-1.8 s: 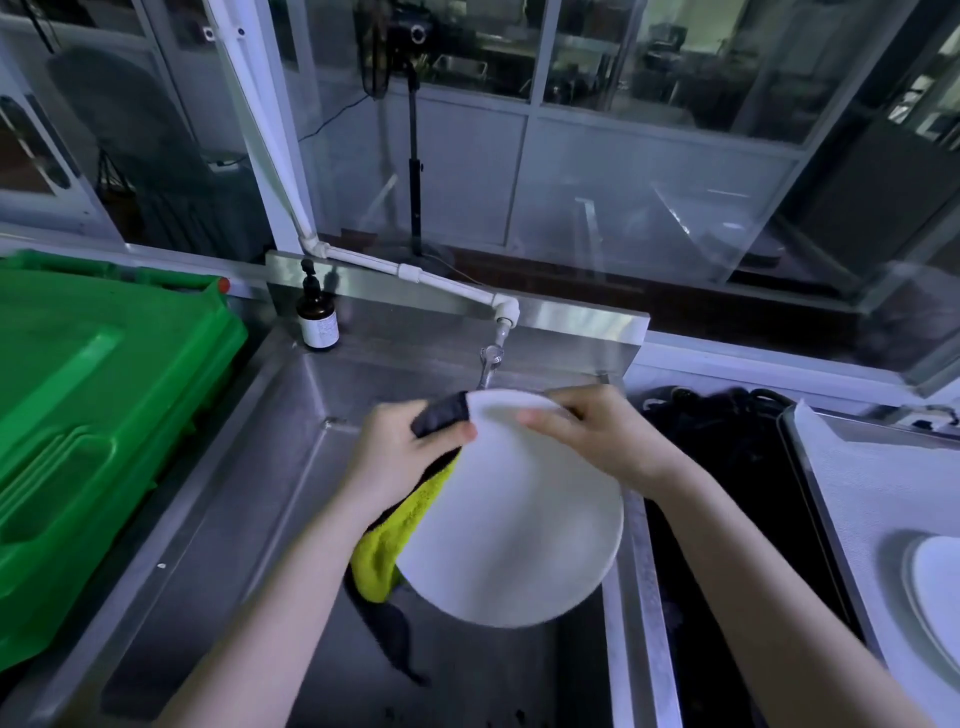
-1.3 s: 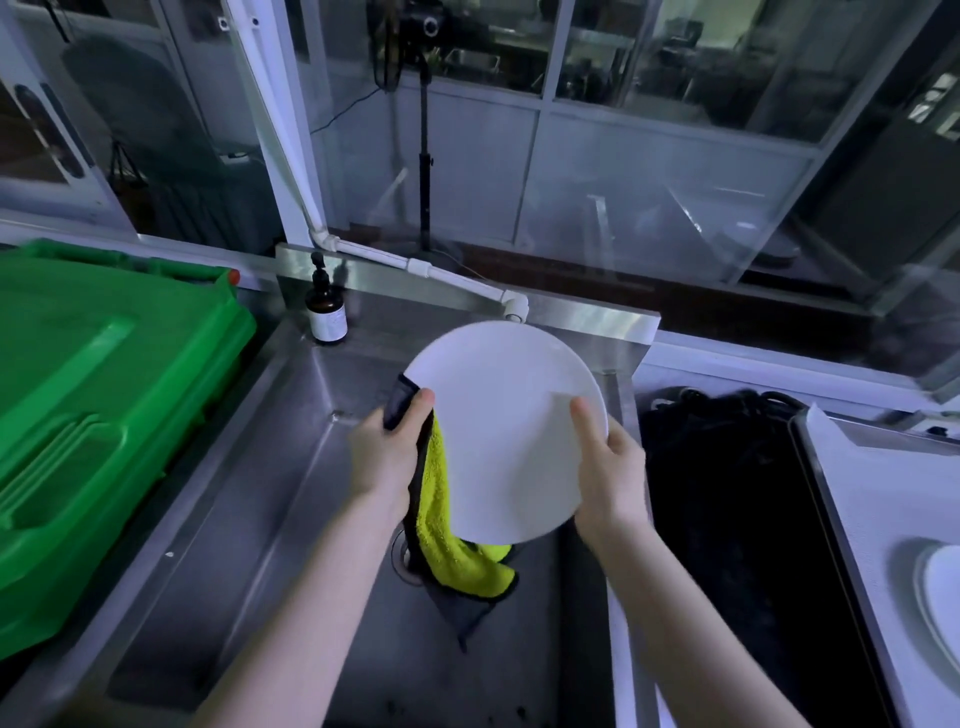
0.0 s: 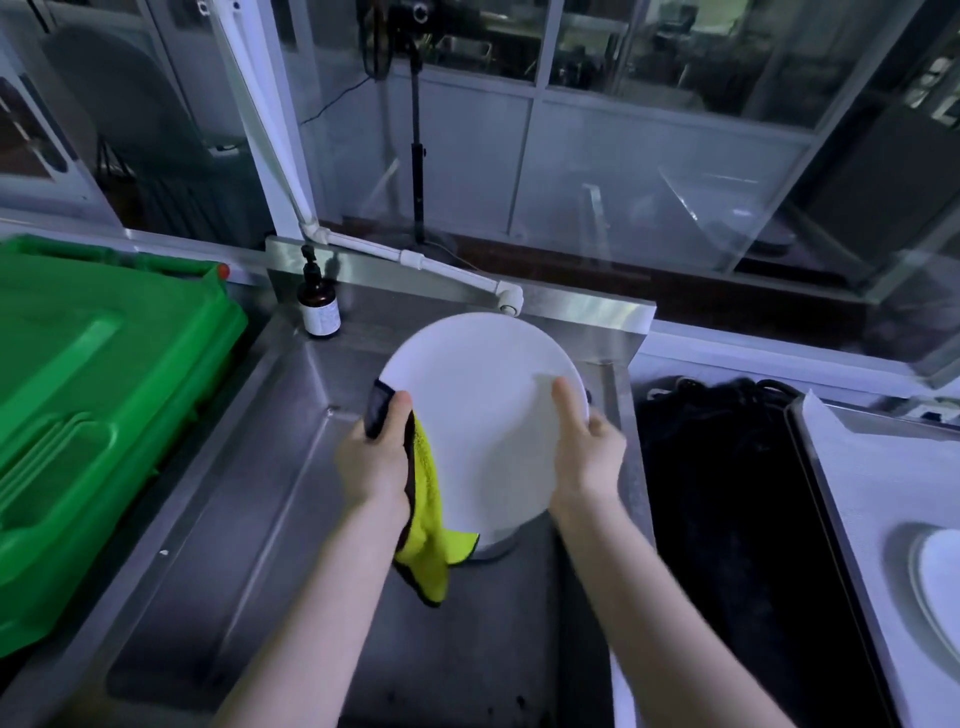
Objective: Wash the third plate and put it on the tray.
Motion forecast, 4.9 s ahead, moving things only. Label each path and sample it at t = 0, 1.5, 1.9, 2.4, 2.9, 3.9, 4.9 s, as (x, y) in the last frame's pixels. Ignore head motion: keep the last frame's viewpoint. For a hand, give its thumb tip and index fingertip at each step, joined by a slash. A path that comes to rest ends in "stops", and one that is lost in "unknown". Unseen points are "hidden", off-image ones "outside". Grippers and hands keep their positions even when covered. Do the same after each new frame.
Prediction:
white round plate: (482, 425) (484, 419) (500, 446) (505, 450) (515, 425) (524, 383) (542, 399)
yellow and dark grey cloth: (422, 510) (400, 501) (415, 385) (466, 412) (429, 486) (471, 424) (492, 413)
left hand: (401, 392)/(406, 415) (392, 374)/(404, 380) (480, 404)/(477, 341) (503, 424)/(527, 366) (432, 416)/(437, 366) (543, 436)/(562, 378) (535, 462)/(555, 389)
right hand: (556, 377)/(549, 430) (514, 468)/(460, 453) (510, 421)/(492, 416) (539, 396)/(515, 396) (586, 394)/(553, 393) (581, 381)/(554, 368) (589, 383)/(562, 375)

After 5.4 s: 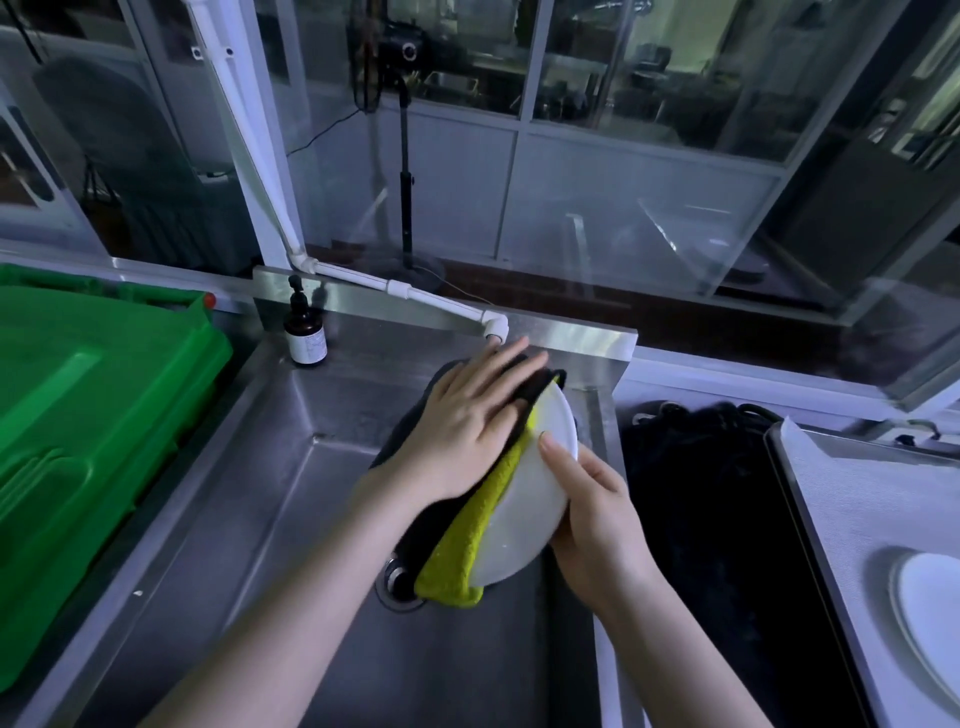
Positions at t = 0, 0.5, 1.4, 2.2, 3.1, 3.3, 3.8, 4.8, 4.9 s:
white round plate: (510, 480) (517, 460) (520, 460) (553, 457) (685, 460) (724, 474) (886, 566) (921, 643) (922, 643)
yellow and dark grey cloth: (462, 495) (466, 468) (430, 531) (480, 542) (651, 595) (681, 582) (875, 651) (871, 662) (868, 663)
left hand: (509, 396)/(535, 355) (488, 502)/(516, 439) (456, 415)/(461, 364) (501, 422)/(505, 374) (652, 437)/(650, 426) (693, 451)/(708, 436) (894, 533)/(921, 513) (902, 614)/(919, 575) (903, 614)/(913, 574)
right hand: (543, 440)/(516, 451) (568, 432)/(532, 426) (589, 414)/(555, 412) (606, 440)/(578, 438) (746, 545)/(721, 495) (815, 585)/(810, 495) outside outside outside

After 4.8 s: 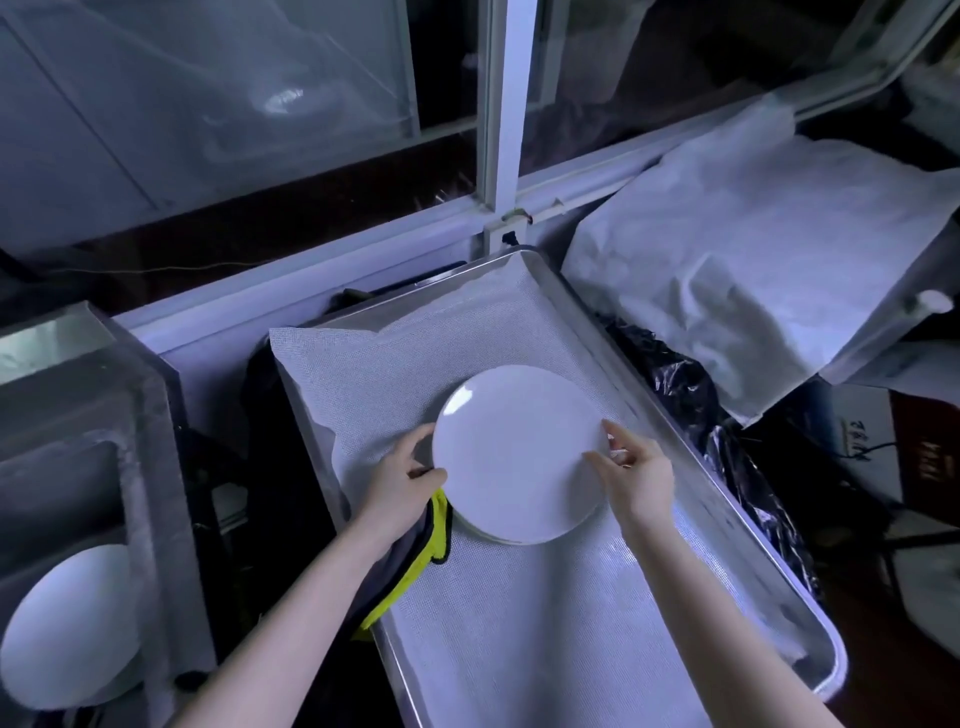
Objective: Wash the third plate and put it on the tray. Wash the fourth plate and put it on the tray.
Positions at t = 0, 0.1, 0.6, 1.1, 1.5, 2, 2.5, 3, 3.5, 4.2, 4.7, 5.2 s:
white round plate: (519, 452) (520, 452) (507, 431) stops
yellow and dark grey cloth: (405, 555) (405, 557) (316, 599) outside outside outside outside outside outside outside outside outside
white round plate: (72, 626) (72, 626) (72, 626) (72, 626) (72, 626) (72, 626) (100, 615) (58, 630) outside outside outside outside
left hand: (439, 476)/(443, 426) (438, 476)/(442, 425) (330, 480)/(326, 448) outside outside outside outside outside outside outside outside outside
right hand: (589, 459)/(594, 423) (589, 461)/(592, 426) (385, 522)/(382, 487) outside outside (52, 617)/(97, 580) (128, 594)/(154, 581) (94, 602)/(99, 581) outside outside outside outside

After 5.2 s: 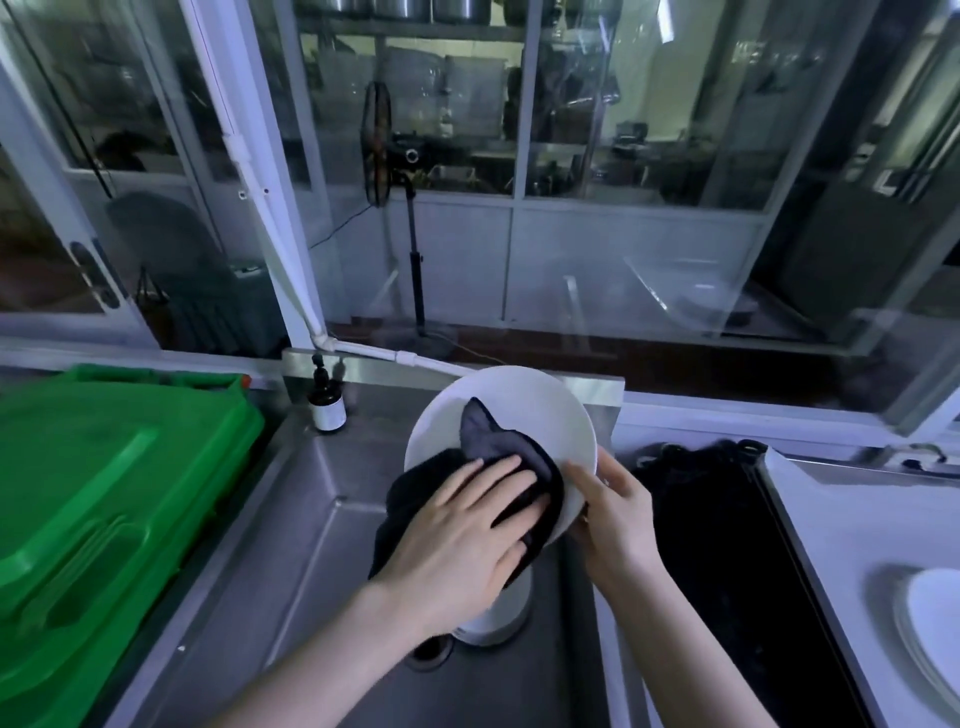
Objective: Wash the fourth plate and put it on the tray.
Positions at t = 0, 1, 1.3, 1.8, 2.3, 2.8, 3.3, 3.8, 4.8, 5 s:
yellow and dark grey cloth: (468, 488) (462, 524) (455, 459) (456, 456) (470, 479) (443, 488) (430, 522) (457, 530) (434, 504) (438, 505)
white round plate: (501, 458) (524, 421) (476, 434) (464, 428) (497, 430) (495, 425) (494, 501) (510, 499) (500, 488) (507, 491)
left hand: (515, 537)/(537, 500) (480, 455)/(476, 405) (514, 449)/(528, 394) (522, 461)/(541, 400) (501, 498)/(508, 433) (495, 479)/(493, 416) (479, 418)/(453, 404) (464, 434)/(441, 452) (462, 413)/(436, 428) (464, 419)/(445, 439)
right hand: (562, 465)/(550, 449) (579, 441)/(577, 412) (538, 466)/(523, 429) (539, 455)/(525, 424) (554, 448)/(548, 412) (553, 439)/(547, 405) (545, 451)/(521, 425) (552, 420)/(547, 431) (521, 406)/(530, 422) (531, 397)/(580, 430)

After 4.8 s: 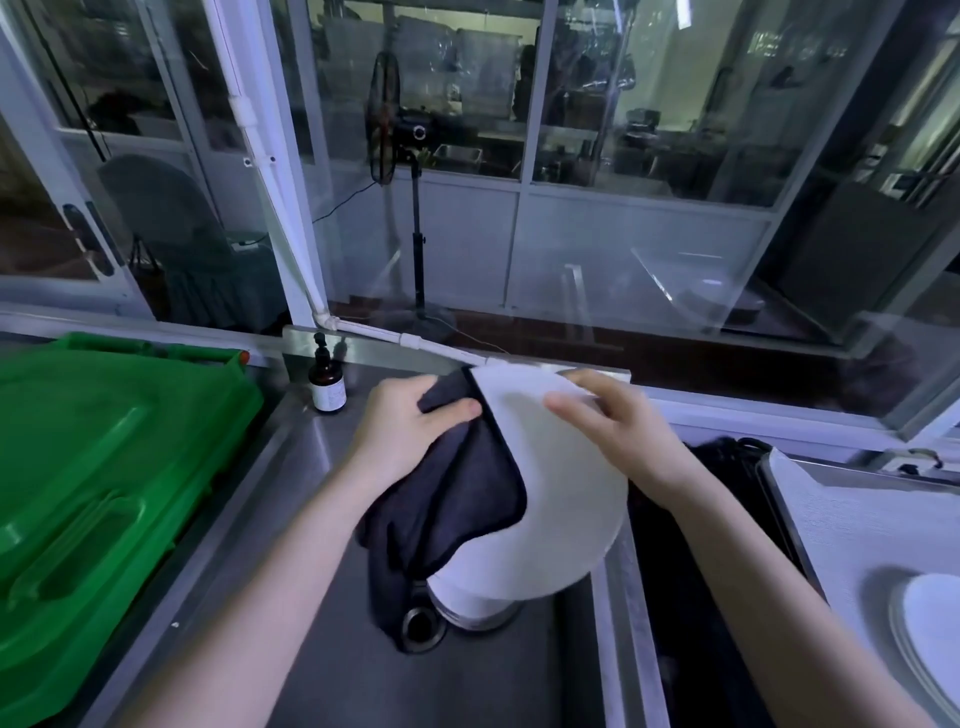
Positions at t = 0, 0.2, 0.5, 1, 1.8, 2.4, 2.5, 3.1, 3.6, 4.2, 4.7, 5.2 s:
yellow and dark grey cloth: (442, 492) (447, 494) (458, 520) (452, 533) (449, 532) (442, 530) (436, 526) (449, 521) (440, 529) (429, 518) (420, 500) (432, 516)
white round plate: (516, 480) (522, 484) (515, 499) (502, 469) (515, 519) (488, 471) (507, 506) (491, 456) (492, 469) (512, 493) (464, 434) (479, 449)
left hand: (475, 401)/(446, 415) (476, 407)/(456, 427) (477, 424)/(444, 438) (425, 427)/(430, 446) (470, 440)/(437, 455) (414, 428)/(416, 450) (456, 431)/(434, 455) (418, 413)/(420, 427) (419, 430)/(423, 445) (446, 426)/(447, 434) (397, 415)/(398, 427) (380, 399)/(402, 410)
right hand: (538, 396)/(547, 413) (549, 388)/(598, 423) (543, 407)/(577, 450) (582, 429)/(570, 466) (527, 420)/(585, 449) (544, 426)/(555, 446) (524, 432)/(542, 447) (554, 415)/(553, 435) (571, 410)/(571, 462) (534, 396)/(542, 427) (516, 516)/(530, 421) (503, 501)/(475, 477)

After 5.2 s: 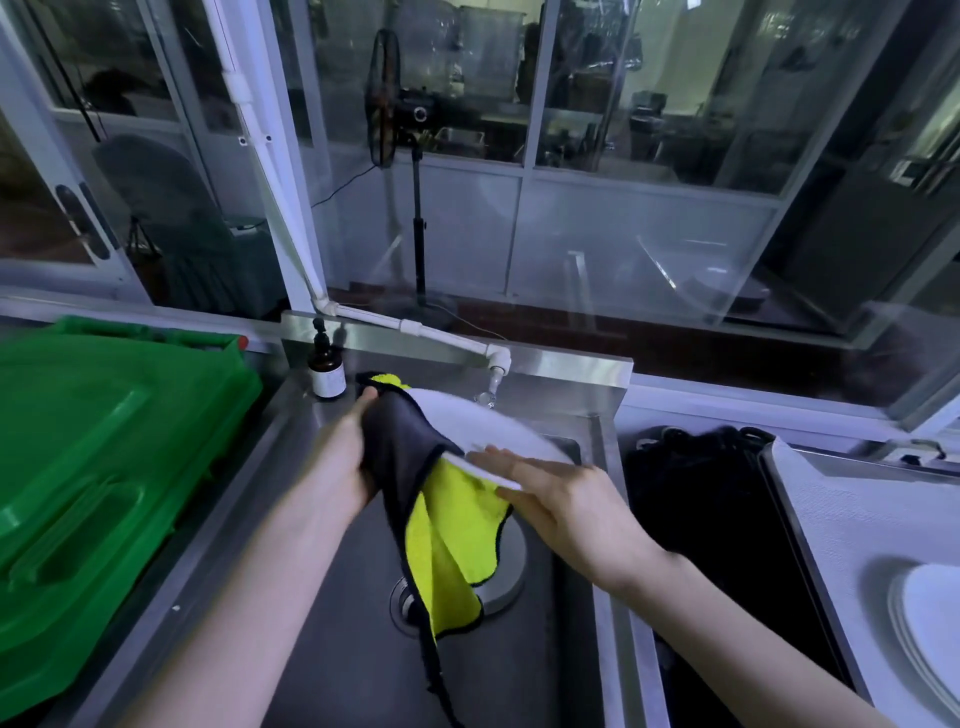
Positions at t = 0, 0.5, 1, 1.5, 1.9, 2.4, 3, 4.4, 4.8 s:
yellow and dark grey cloth: (432, 503) (462, 435) (455, 478) (444, 477) (462, 484) (453, 467) (456, 478) (477, 449) (477, 456)
white round plate: (480, 437) (510, 447) (500, 485) (499, 483) (510, 497) (524, 453) (527, 421) (529, 433) (522, 439)
left hand: (379, 385)/(402, 397) (505, 432)/(525, 375) (473, 415)/(483, 366) (466, 414)/(476, 364) (487, 424)/(500, 378) (480, 453)/(486, 399) (517, 488)/(528, 427) (530, 425)/(541, 364) (537, 449)/(551, 390)
right hand: (504, 489)/(476, 464) (521, 444)/(510, 451) (516, 455)/(504, 465) (528, 451)/(509, 455) (529, 462)/(513, 464) (571, 440)/(547, 433) (564, 404)/(547, 400) (567, 422)/(537, 414) (566, 425)/(540, 416)

